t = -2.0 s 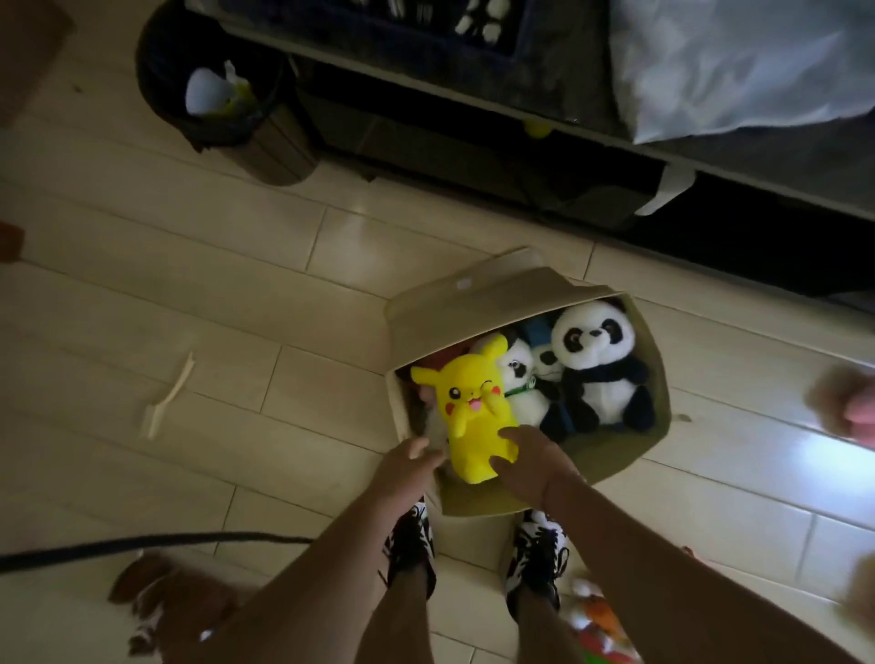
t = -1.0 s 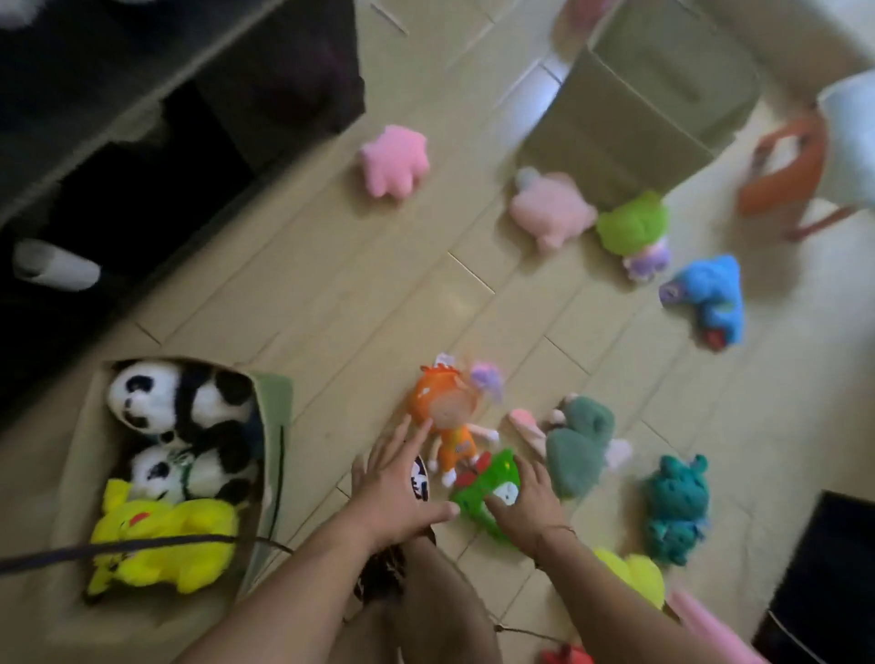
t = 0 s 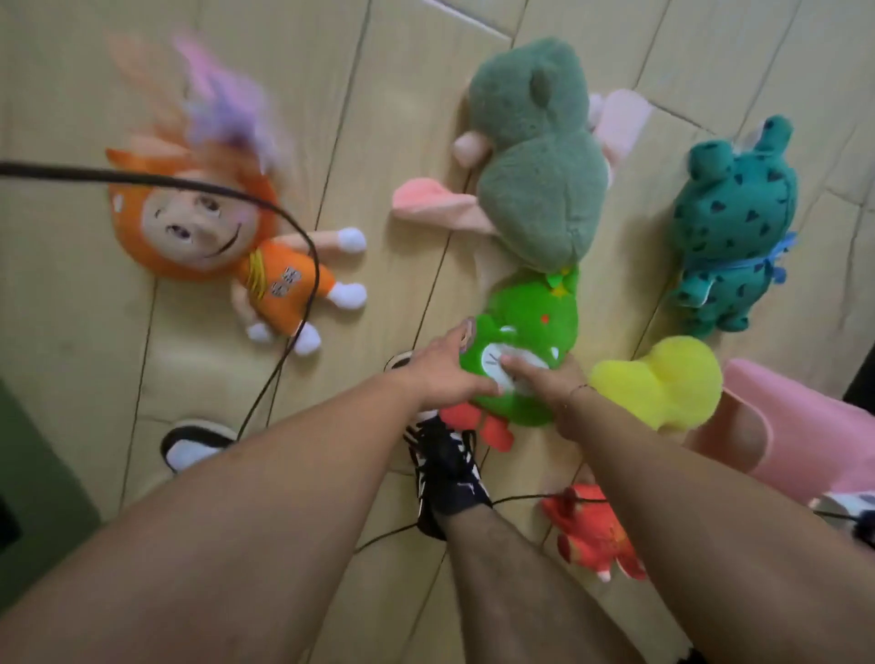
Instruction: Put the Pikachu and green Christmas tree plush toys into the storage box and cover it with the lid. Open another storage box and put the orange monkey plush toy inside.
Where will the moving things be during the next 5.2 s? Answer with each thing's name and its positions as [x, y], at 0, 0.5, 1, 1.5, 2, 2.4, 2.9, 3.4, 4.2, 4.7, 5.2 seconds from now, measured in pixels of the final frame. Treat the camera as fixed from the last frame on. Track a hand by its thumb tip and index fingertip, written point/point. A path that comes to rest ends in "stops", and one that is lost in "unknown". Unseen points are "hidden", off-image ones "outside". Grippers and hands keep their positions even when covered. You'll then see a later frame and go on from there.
green Christmas tree plush: [521, 353] hidden hidden outside outside outside hidden hidden hidden hidden hidden
green fabric storage box with lid: [34, 500] [34, 500] [34, 500] [34, 500] [34, 500] [34, 500] [34, 500] [8, 433] outside outside outside

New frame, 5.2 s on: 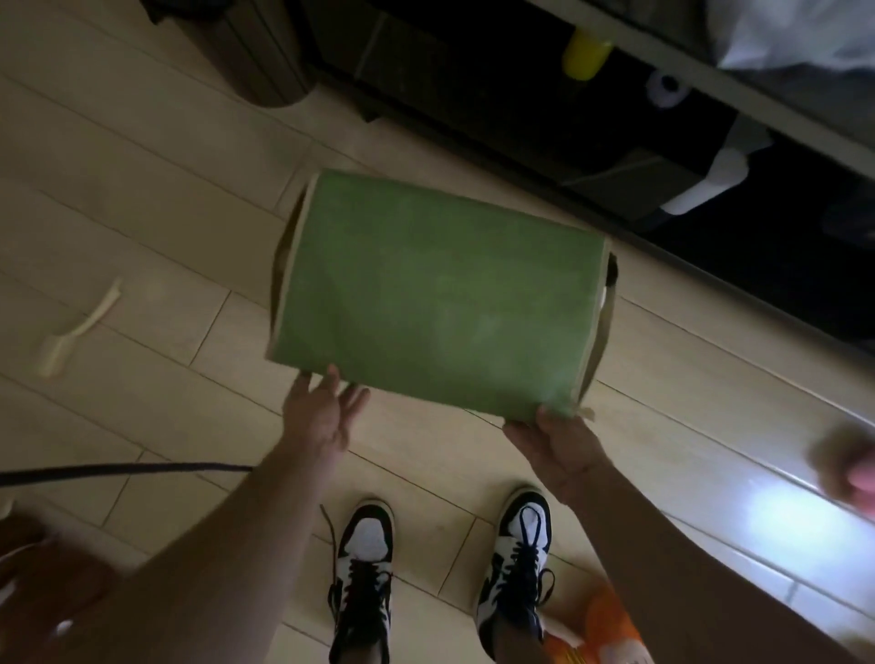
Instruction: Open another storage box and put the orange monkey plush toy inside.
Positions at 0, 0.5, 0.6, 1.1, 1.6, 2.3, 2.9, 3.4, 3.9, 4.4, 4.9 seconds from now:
green fabric storage box with lid: [443, 296] [410, 291] stops
blue and beige fabric storage box: hidden outside outside outside outside outside outside outside outside [640, 583] [388, 632]
left hand: [337, 369]/[325, 355] [539, 527]/[515, 494] [628, 639]/[598, 554] unknown
right hand: [532, 411]/[529, 398] [652, 596]/[666, 581] outside unknown

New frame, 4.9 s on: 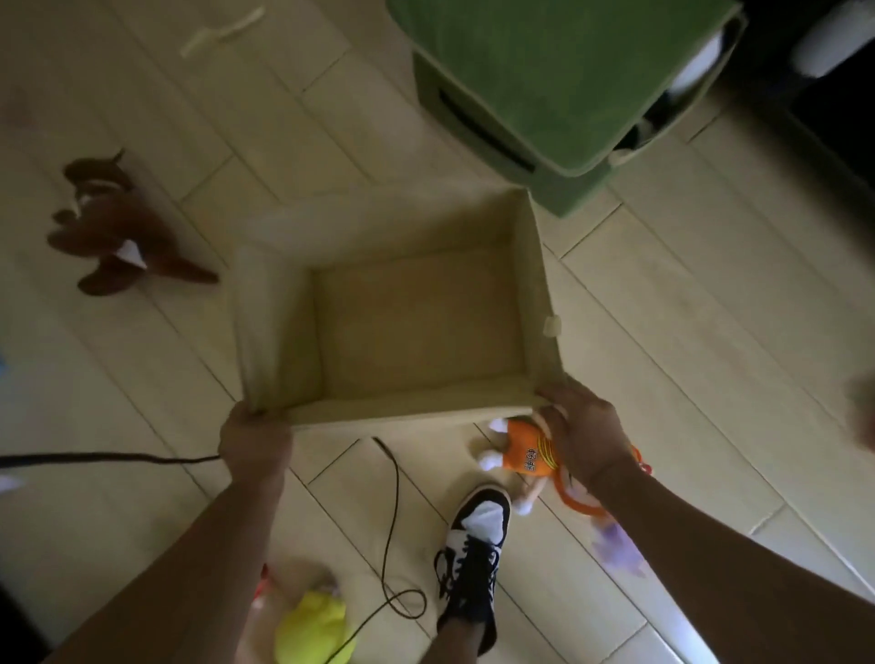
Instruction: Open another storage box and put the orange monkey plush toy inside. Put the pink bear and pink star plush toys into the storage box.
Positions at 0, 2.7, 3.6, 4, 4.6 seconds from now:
blue and beige fabric storage box: [399, 312] [519, 393] stops
pink bear plush: outside outside outside [841, 659] [578, 404]
left hand: [288, 422]/[281, 418] [824, 598]/[840, 544] [866, 622]/[826, 640] outside [577, 400]/[549, 363]
right hand: [545, 402]/[537, 385] outside outside outside [607, 440]/[658, 400]

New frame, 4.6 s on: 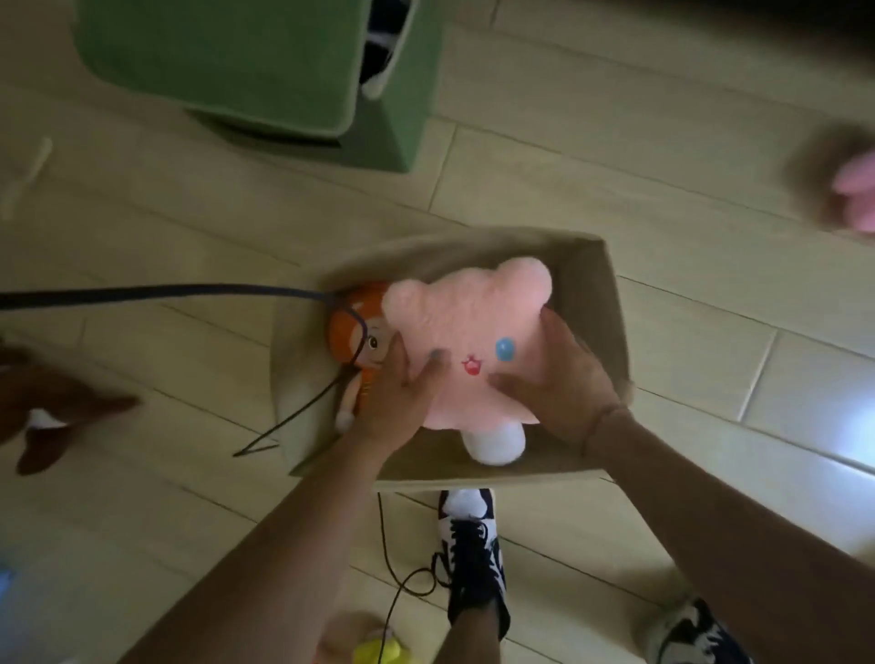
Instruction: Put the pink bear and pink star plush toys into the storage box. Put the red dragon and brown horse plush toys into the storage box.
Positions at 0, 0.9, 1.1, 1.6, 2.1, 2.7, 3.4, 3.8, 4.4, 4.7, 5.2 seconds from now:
pink star plush: [856, 189] [856, 189] [856, 189] outside outside [642, 337] [562, 357] [541, 378] hidden hidden hidden
left hand: [443, 350]/[417, 325] [531, 362]/[531, 348] [742, 249]/[711, 211] outside outside/[807, 171] [634, 265]/[595, 286] [456, 445]/[449, 412] [442, 467]/[429, 434] outside outside outside
right hand: [489, 375]/[533, 305] [512, 334]/[493, 318] [761, 213]/[741, 194] outside outside [686, 322]/[675, 276] [526, 363]/[565, 298] [522, 372]/[534, 319] outside outside outside/[262, 651]

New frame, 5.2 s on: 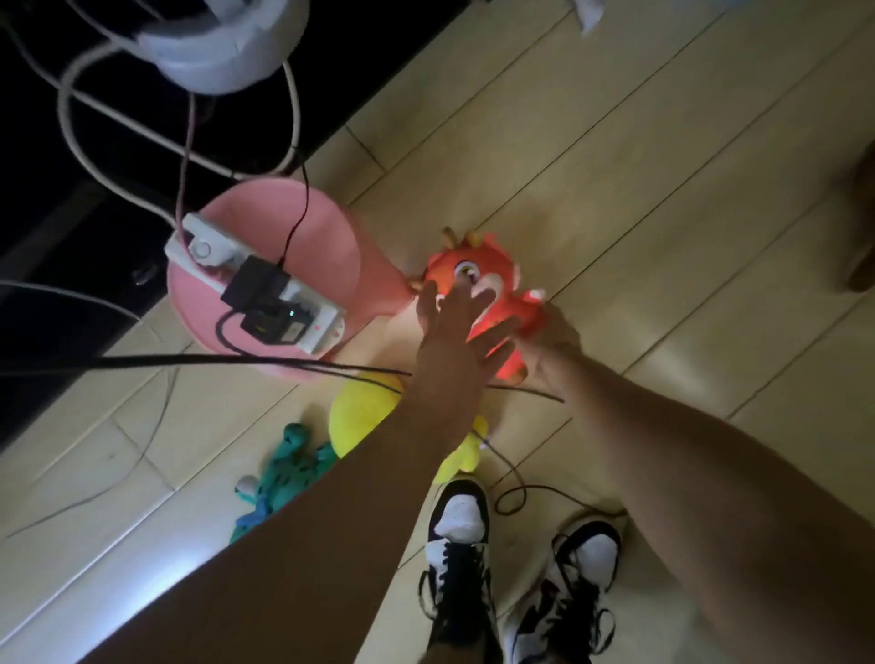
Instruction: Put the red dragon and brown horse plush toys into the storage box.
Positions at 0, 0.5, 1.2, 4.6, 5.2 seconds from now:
red dragon plush: [481, 301] [777, 419] outside outside outside
brown and white horse plush: [863, 219] [863, 219] [863, 219] outside outside
left hand: [468, 288]/[465, 272] outside/[873, 364] outside unknown
right hand: [495, 318]/[522, 312] [841, 542]/[868, 508] outside unknown

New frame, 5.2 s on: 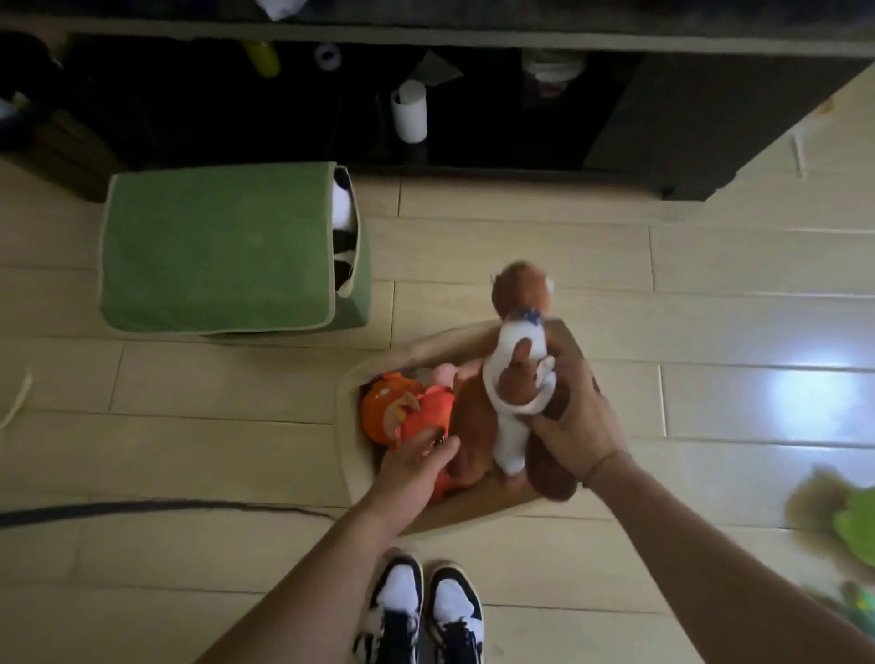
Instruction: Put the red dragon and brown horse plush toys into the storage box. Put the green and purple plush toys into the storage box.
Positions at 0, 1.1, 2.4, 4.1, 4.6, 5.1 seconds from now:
brown and white horse plush: [517, 390] [492, 387] stops
green and purple plush: [859, 527] [859, 527] [859, 527] [861, 429] [505, 485] [437, 436]
left hand: [460, 432]/[468, 438] [484, 505]/[469, 445] outside outside [485, 489]/[448, 465] [378, 452]/[345, 419]
right hand: [516, 410]/[548, 351] [516, 487]/[535, 438] outside outside [502, 530]/[526, 419] [396, 473]/[424, 401]

